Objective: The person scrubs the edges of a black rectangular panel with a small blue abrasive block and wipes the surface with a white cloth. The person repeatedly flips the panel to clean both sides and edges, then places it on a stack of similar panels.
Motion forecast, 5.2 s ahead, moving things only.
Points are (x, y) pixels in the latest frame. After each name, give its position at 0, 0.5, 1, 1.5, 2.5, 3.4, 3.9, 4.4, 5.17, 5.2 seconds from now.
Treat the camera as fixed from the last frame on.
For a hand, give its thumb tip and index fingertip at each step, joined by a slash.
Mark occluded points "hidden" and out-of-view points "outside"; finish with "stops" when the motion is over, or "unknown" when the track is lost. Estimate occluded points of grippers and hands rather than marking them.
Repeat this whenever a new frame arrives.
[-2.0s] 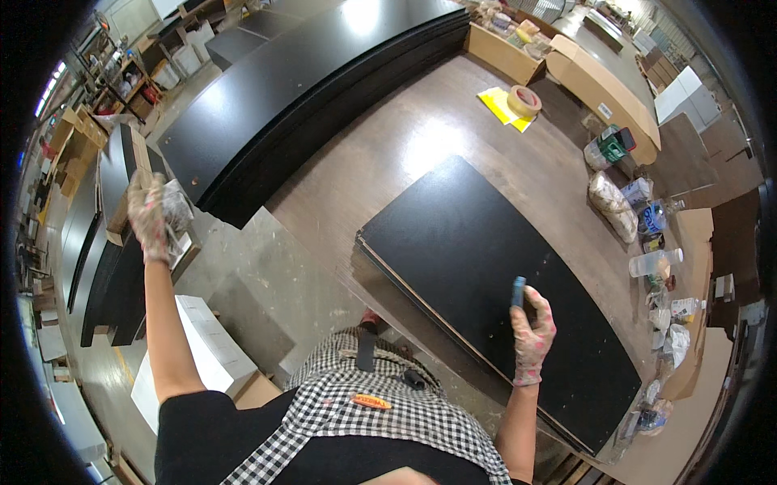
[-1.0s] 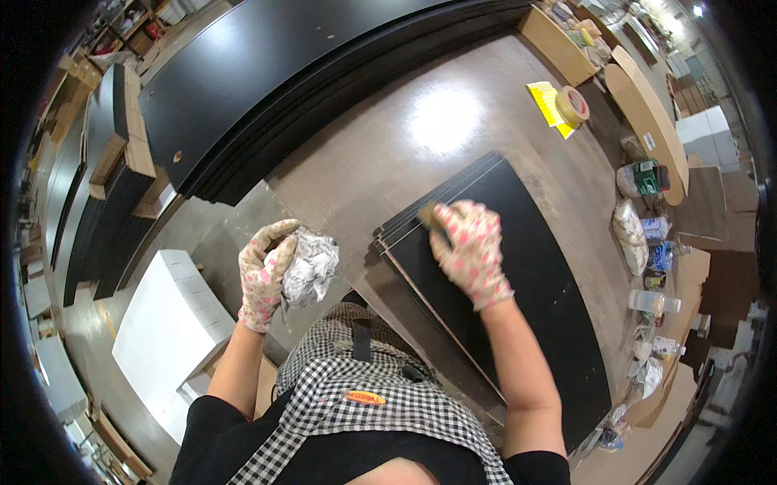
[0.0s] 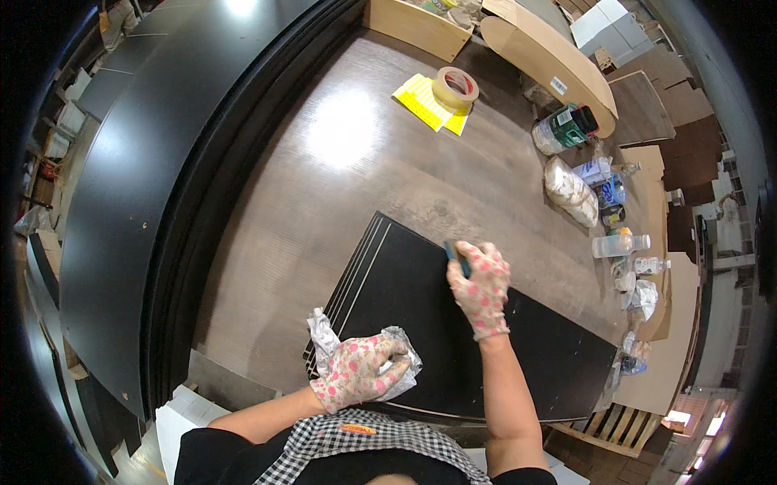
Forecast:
small blue abrasive block: (456, 257) (530, 301) (534, 306) (567, 326) (613, 352) (608, 365) (564, 326) (361, 225) (609, 341) (611, 342)
crumpled white cloth: (379, 361) (377, 358) (408, 365) (518, 335) (478, 310) (296, 308) (328, 318) (370, 328) (499, 352) (501, 359)
black rectangular panel: (455, 333) (455, 333) (455, 333) (455, 333) (496, 363) (452, 354) (450, 347) stops
left hand: (404, 366)/(402, 355) (404, 361)/(396, 358) (436, 365)/(422, 361) (531, 328)/(535, 303) (488, 285)/(485, 268) (299, 277)/(274, 260) (319, 288)/(299, 272) (357, 307)/(340, 288) (499, 355)/(497, 343) (503, 363)/(504, 348)
right hand: (451, 262)/(456, 244) (526, 297)/(530, 288) (534, 308)/(541, 296) (566, 334)/(572, 322) (611, 357)/(617, 354) (607, 369)/(616, 366) (563, 331)/(568, 318) (364, 238)/(367, 225) (607, 345)/(609, 339) (610, 346)/(613, 340)

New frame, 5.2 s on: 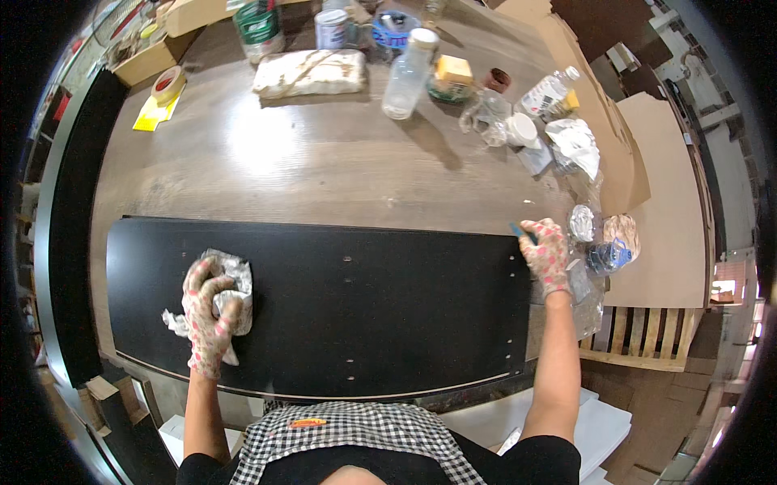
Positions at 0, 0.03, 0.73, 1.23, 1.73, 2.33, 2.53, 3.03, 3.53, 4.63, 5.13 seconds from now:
small blue abrasive block: (521, 232) (533, 233) (551, 302) (555, 293) (553, 286) (564, 316) (559, 299) (551, 306) (494, 269) (466, 244) (461, 248)
crumpled white cloth: (227, 297) (230, 305) (480, 265) (118, 272) (255, 247) (460, 296) (460, 297) (465, 303) (475, 298) (444, 269) (444, 268)
gray sanding sponge: (539, 293) (539, 293) (539, 293) (539, 293) (539, 293) (539, 293) (539, 293) (539, 293) (539, 295) (526, 302) (518, 248)
left hand: (223, 300)/(216, 287) (241, 309)/(230, 290) (527, 297)/(534, 265) (121, 248)/(114, 240) (281, 276)/(284, 240) (491, 345)/(511, 317) (491, 345)/(512, 319) (506, 342)/(518, 320) (496, 299)/(496, 274) (467, 266)/(470, 242) (463, 271)/(464, 245)
right hand: (519, 240)/(520, 228) (534, 239)/(536, 229) (551, 309)/(563, 300) (558, 296)/(568, 289) (553, 295)/(564, 288) (561, 325)/(571, 314) (555, 312)/(566, 299) (541, 320)/(559, 303) (527, 305)/(542, 283) (528, 314)/(543, 289) (516, 258)/(540, 236)

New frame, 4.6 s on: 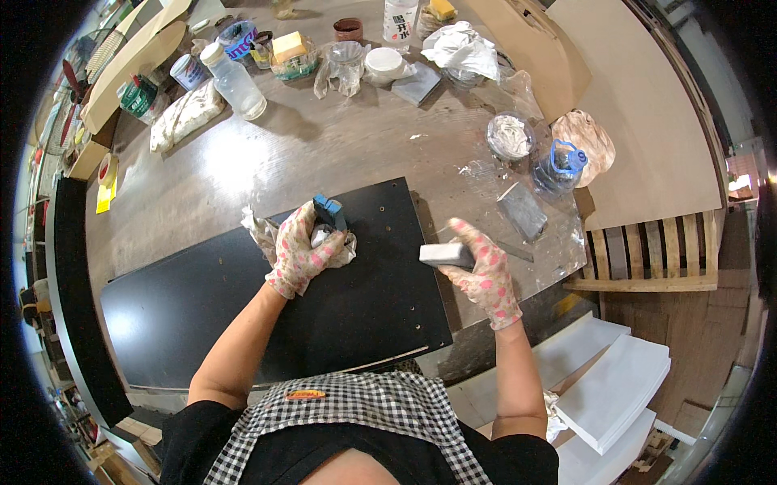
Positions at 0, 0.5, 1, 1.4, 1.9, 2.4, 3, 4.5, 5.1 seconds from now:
small blue abrasive block: (329, 211) (328, 217) (325, 214) (321, 207) (322, 201) (431, 268) (442, 284) (435, 279) (473, 353)
crumpled white cloth: (311, 245) (312, 244) (311, 245) (312, 242) (311, 239) (385, 308) (313, 237) (302, 229) (303, 229)
gray sanding sponge: (446, 255) (422, 192) (454, 258) (467, 353) (493, 324) (489, 216) stops
left hand: (338, 234)/(337, 207) (336, 240)/(332, 212) (335, 238)/(330, 211) (334, 234)/(332, 202) (334, 225)/(329, 199) (424, 314)/(423, 282) (350, 232)/(345, 218) (331, 217)/(328, 207) (332, 222)/(329, 212)
right hand: (446, 269)/(452, 234) (411, 206)/(429, 171) (443, 275)/(454, 241) (465, 367)/(462, 340) (484, 340)/(498, 305) (426, 283)/(438, 252) (437, 300)/(451, 286) (436, 302)/(444, 279) (459, 366)/(471, 348)

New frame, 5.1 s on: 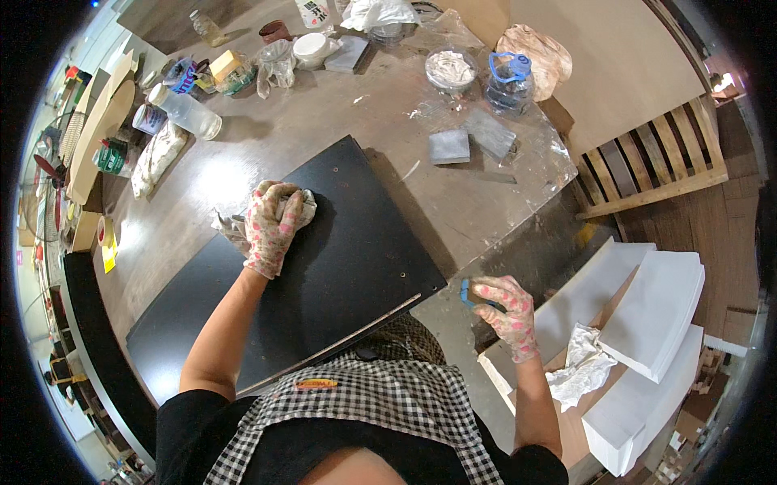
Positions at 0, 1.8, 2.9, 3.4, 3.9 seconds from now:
small blue abrasive block: (476, 293) (512, 299) (407, 316) (366, 341) (425, 305)
crumpled white cloth: (274, 215) (425, 298) (330, 345) (307, 357) (310, 359)
left hand: (298, 199)/(294, 192) (445, 329)/(475, 324) (342, 371)/(365, 363) (318, 378)/(338, 374) (320, 379)/(339, 371)
right hand: (467, 312)/(471, 288) (500, 314)/(517, 298) (401, 329)/(412, 312) (367, 350)/(369, 335) (425, 310)/(425, 290)

